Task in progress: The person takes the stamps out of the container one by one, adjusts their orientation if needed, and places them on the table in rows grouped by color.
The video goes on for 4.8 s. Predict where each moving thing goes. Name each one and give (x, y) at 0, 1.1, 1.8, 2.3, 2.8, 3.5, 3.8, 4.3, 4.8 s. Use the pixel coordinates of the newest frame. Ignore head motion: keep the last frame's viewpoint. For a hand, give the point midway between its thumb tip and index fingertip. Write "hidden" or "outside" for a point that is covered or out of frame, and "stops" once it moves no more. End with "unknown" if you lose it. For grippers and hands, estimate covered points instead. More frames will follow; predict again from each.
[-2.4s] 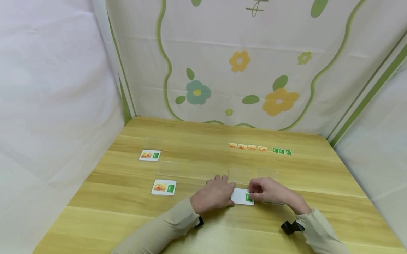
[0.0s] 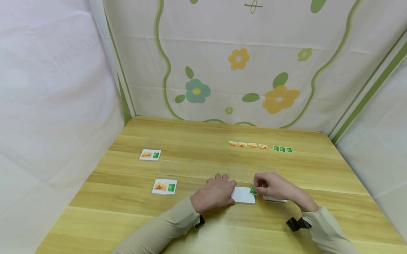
green postage stamp: (253, 191) (263, 182) (268, 175) (272, 170) (277, 166) (281, 161) (282, 159) (284, 157) (287, 156)
right hand: (258, 191) (264, 180) (269, 173) (273, 169) (278, 164) (282, 158) (283, 156) (285, 153) (287, 152)

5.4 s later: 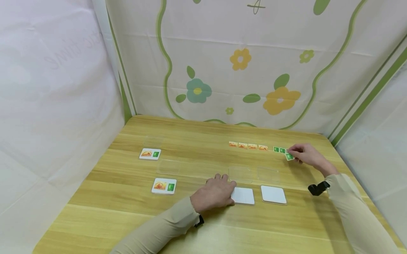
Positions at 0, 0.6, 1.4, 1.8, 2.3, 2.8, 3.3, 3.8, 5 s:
green postage stamp: (289, 157) (293, 155) (298, 156) (298, 154) (297, 152) stops
right hand: (290, 153) (294, 151) (300, 151) (301, 150) stops

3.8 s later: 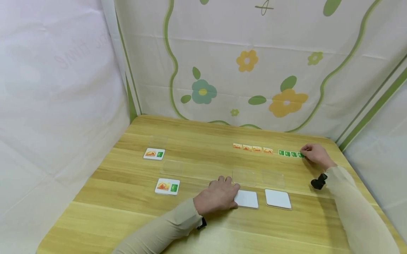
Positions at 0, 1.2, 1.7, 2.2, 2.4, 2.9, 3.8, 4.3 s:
left hand: (235, 203) (235, 203) (233, 202) (233, 193) (235, 189) (233, 183) (216, 172) (206, 171)
right hand: (303, 152) (304, 152) (303, 147) (294, 142) (292, 141) (282, 141) (267, 147) (259, 152)

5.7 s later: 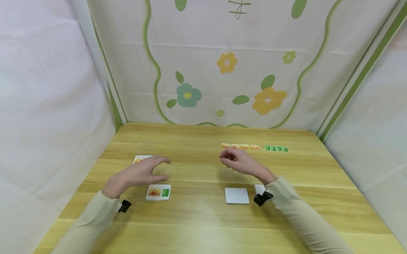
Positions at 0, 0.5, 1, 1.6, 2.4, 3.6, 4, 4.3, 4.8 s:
left hand: (168, 172) (159, 172) (150, 182) (146, 192) (148, 196) stops
right hand: (220, 161) (211, 164) (207, 167) (197, 172) (179, 184) (161, 191) (159, 192) stops

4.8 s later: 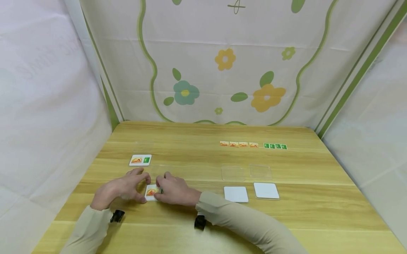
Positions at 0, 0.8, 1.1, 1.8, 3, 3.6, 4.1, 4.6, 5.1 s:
orange and yellow postage stamp: (151, 193) (152, 193) (152, 194) (153, 193) (162, 183) (170, 175) (177, 167) (184, 158) (191, 155)
right hand: (155, 194) (155, 194) (156, 191) (158, 192) (167, 180) (176, 173) (182, 164) (188, 157) (196, 153)

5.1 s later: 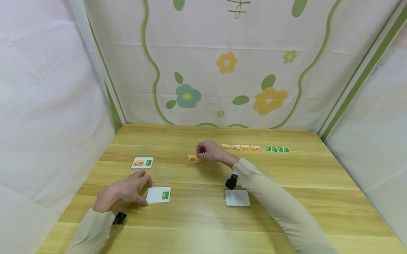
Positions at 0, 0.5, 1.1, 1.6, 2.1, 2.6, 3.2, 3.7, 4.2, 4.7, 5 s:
orange and yellow postage stamp: (193, 158) (198, 155) (206, 152) (210, 148) (213, 146) stops
right hand: (197, 156) (203, 153) (209, 150) (215, 145) (218, 144) stops

